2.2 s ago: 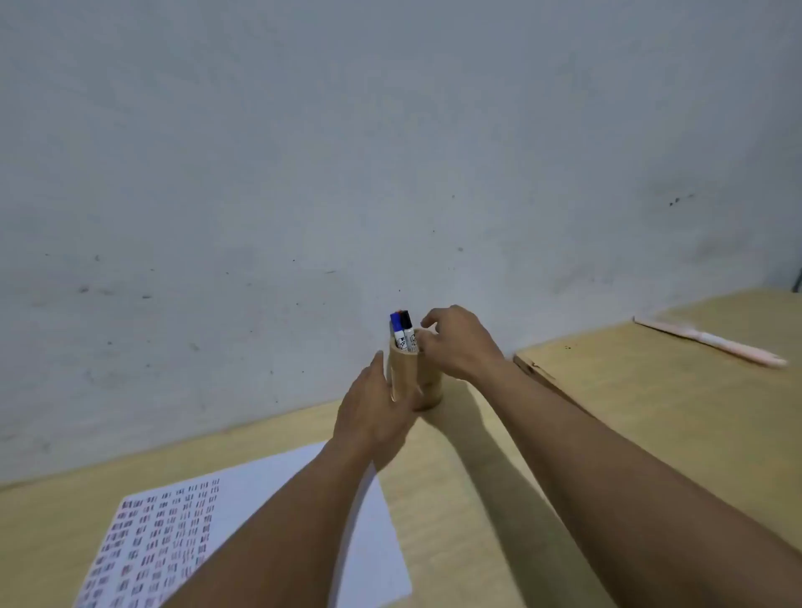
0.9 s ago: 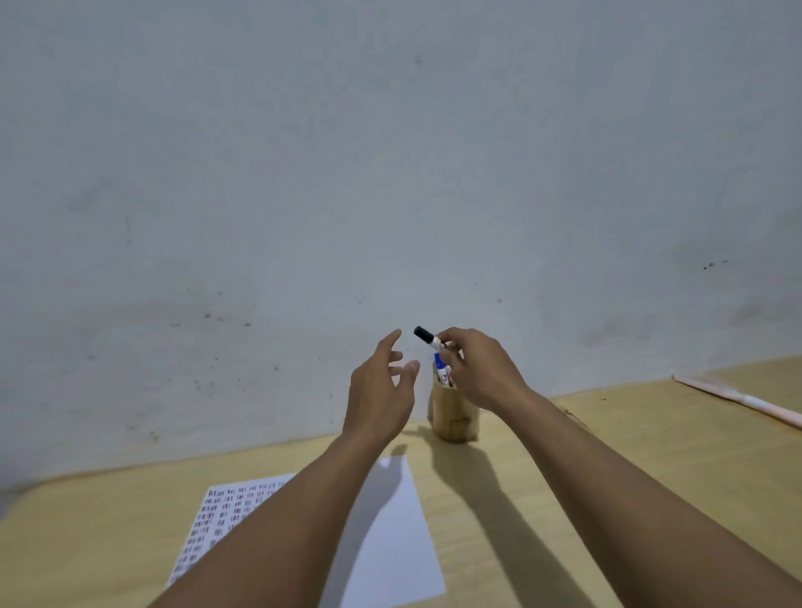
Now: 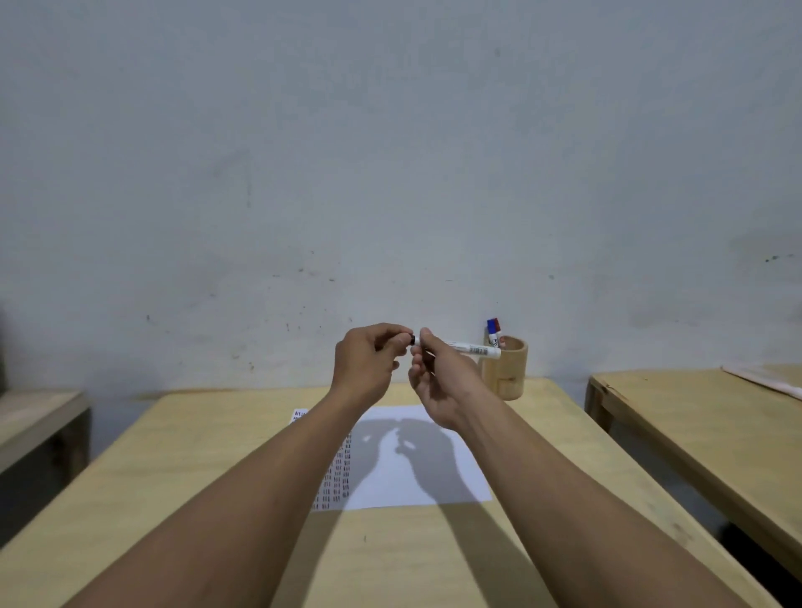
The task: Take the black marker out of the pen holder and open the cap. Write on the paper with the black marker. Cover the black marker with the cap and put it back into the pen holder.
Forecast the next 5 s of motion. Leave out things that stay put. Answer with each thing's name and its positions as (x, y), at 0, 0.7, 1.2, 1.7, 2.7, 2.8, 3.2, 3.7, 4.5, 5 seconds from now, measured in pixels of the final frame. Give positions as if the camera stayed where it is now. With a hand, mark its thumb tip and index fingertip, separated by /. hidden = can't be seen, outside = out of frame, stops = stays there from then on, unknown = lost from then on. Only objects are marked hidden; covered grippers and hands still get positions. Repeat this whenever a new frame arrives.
black marker: (454, 347) (412, 373) (385, 386) (377, 443) (377, 452) (381, 448) (372, 418) (372, 415) (391, 391) (409, 392)
black marker cap: (409, 340) (300, 407) (273, 423) (266, 432) (266, 432) (266, 432) (266, 432) (275, 416) (342, 395) (363, 388)
left hand: (404, 336)/(414, 337) (298, 395)/(302, 399) (263, 422)/(272, 407) (244, 467)/(250, 440) (246, 485)/(249, 454) (245, 484)/(248, 456) (262, 435)/(259, 409) (277, 417)/(286, 414) (338, 390)/(346, 387) (359, 381)/(366, 382)
right hand: (417, 332)/(411, 343) (377, 373)/(378, 381) (353, 391)/(350, 402) (351, 461)/(362, 471) (352, 474)/(360, 487) (351, 462)/(361, 475) (350, 419)/(344, 431) (357, 412)/(352, 417) (375, 382)/(369, 393) (394, 382)/(428, 383)

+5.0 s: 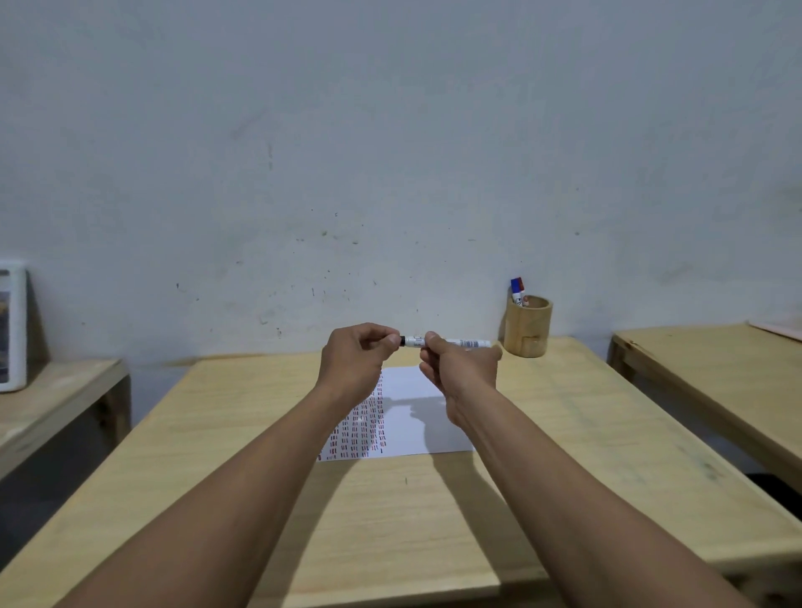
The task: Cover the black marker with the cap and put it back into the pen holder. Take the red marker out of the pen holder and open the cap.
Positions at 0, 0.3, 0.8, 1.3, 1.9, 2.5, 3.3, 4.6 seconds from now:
black marker: (445, 343) (449, 327) (529, 283) (550, 271) (531, 301) (522, 301) stops
black marker cap: (400, 341) (421, 320) (516, 261) (564, 242) (530, 286) (519, 289) stops
red marker: hidden hidden hidden (526, 297) (526, 297) (531, 298) (535, 275) (446, 324)
red marker cap: (521, 285) (521, 285) (521, 285) (521, 285) (521, 285) (526, 282) (516, 245) hidden
left hand: (395, 335)/(401, 337) (417, 312)/(422, 313) (485, 271)/(495, 278) (541, 325)/(507, 302) (533, 337)/(518, 316) (534, 338)/(517, 316) (480, 277)/(477, 253) (359, 334)/(352, 333)
right hand: (428, 336)/(459, 338) (451, 335)/(446, 328) (531, 289)/(528, 302) (557, 260)/(555, 255) (545, 301)/(534, 308) (531, 300)/(528, 298) (524, 260)/(524, 257) (418, 317)/(414, 328)

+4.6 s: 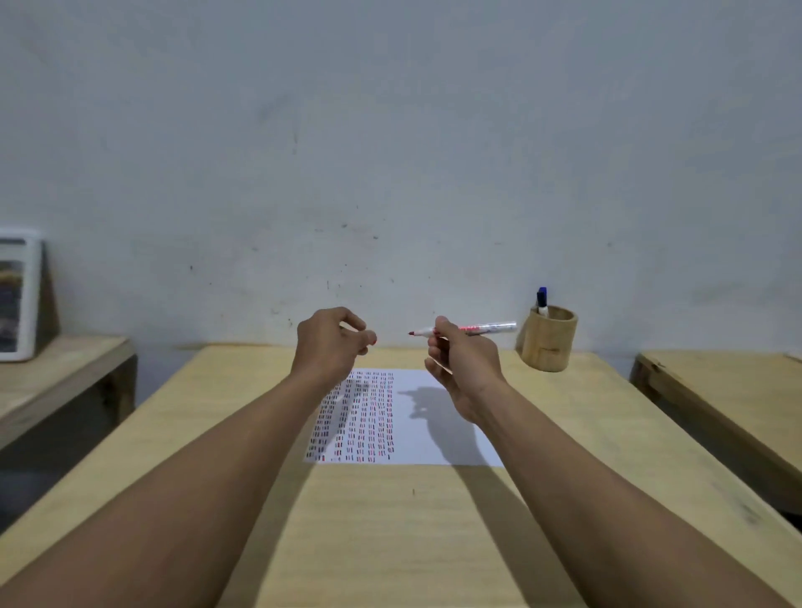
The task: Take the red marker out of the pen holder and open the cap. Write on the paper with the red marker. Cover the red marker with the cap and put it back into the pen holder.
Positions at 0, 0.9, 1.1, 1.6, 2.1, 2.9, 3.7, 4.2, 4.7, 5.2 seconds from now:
red marker: (466, 330) (429, 376) (431, 406) (426, 414) (436, 407) (431, 368) (474, 361) (479, 359) (493, 341) (568, 304)
red marker cap: hidden (311, 390) (311, 390) (311, 390) (311, 390) (313, 363) (410, 356) (432, 349) (475, 324) (572, 271)
left hand: (372, 334)/(365, 332) (292, 408)/(295, 385) (298, 424)/(300, 398) (298, 426)/(299, 399) (299, 425)/(299, 401) (318, 363)/(323, 364) (401, 351)/(407, 353) (425, 343)/(428, 344) (466, 307)/(472, 306) (523, 309)/(520, 305)
right hand: (436, 320)/(432, 332) (401, 387)/(400, 400) (404, 421)/(410, 435) (403, 430)/(409, 446) (408, 421)/(411, 438) (406, 368)/(401, 372) (445, 351)/(441, 358) (450, 345)/(446, 352) (483, 345)/(481, 338) (558, 302)/(556, 320)

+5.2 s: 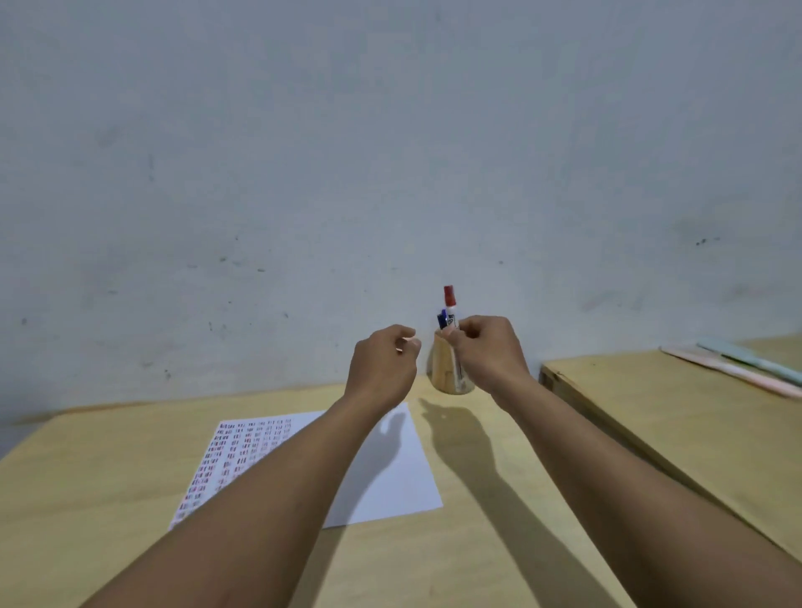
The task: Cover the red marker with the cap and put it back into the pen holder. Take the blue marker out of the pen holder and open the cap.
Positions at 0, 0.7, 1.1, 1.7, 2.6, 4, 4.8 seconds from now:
red marker: (454, 328) (470, 313) (457, 332) stops
red marker cap: (450, 296) (472, 291) (457, 316) (459, 327) stops
blue marker: hidden (451, 329) (451, 329) (449, 327) (458, 282) (385, 439) (299, 423)
blue marker cap: (444, 313) (444, 313) (444, 313) (446, 313) (463, 241) (335, 394) (202, 428)
left hand: (415, 337)/(414, 332) (466, 358)/(456, 344) (455, 365)/(451, 347) (463, 364)/(449, 341) (422, 331)/(412, 306) (344, 397)/(349, 399) (208, 429)/(208, 419)
right hand: (448, 327)/(447, 345) (471, 306)/(470, 305) (472, 333)/(471, 342) (456, 324)/(456, 332) (460, 252)/(463, 254) (399, 431)/(391, 427) (323, 412)/(296, 400)

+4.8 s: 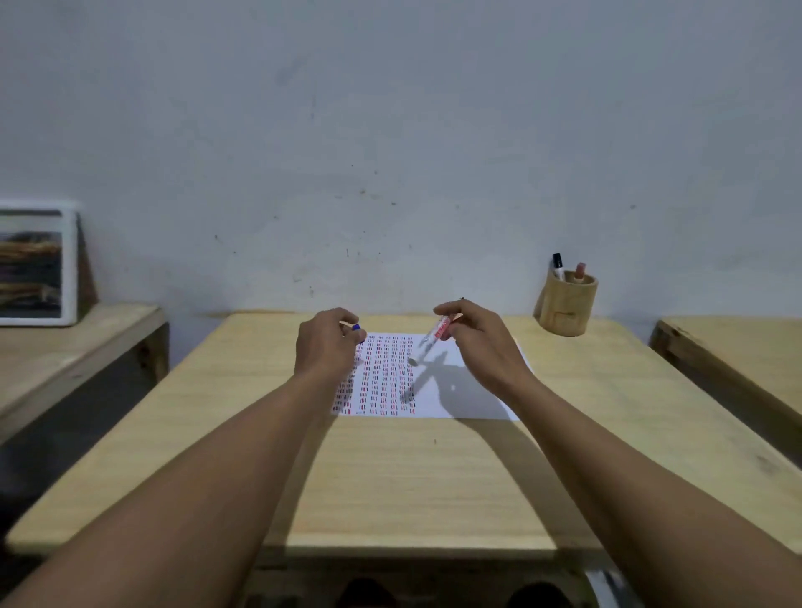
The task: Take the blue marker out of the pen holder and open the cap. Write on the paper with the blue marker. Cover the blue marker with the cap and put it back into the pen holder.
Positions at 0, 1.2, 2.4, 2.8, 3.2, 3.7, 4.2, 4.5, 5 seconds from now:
blue marker: (437, 332) (454, 366) (464, 346) (452, 339) (466, 321) (485, 314) (524, 301) (548, 299) (622, 251)
blue marker cap: (355, 328) (337, 357) (337, 353) (348, 349) (400, 321) (432, 311) (495, 293) (528, 285) (629, 211)
left hand: (358, 331)/(357, 323) (326, 387)/(331, 364) (336, 352)/(340, 330) (341, 344)/(348, 347) (391, 314)/(397, 318) (421, 304)/(429, 308) (486, 283)/(493, 287) (526, 261)/(532, 274) (569, 291)/(547, 273)
right hand: (457, 327)/(434, 314) (428, 383)/(434, 400) (428, 348)/(433, 359) (429, 332)/(422, 344) (439, 311)/(435, 322) (456, 304)/(451, 315) (519, 311)/(527, 294) (536, 303)/(528, 309) (623, 237)/(628, 227)

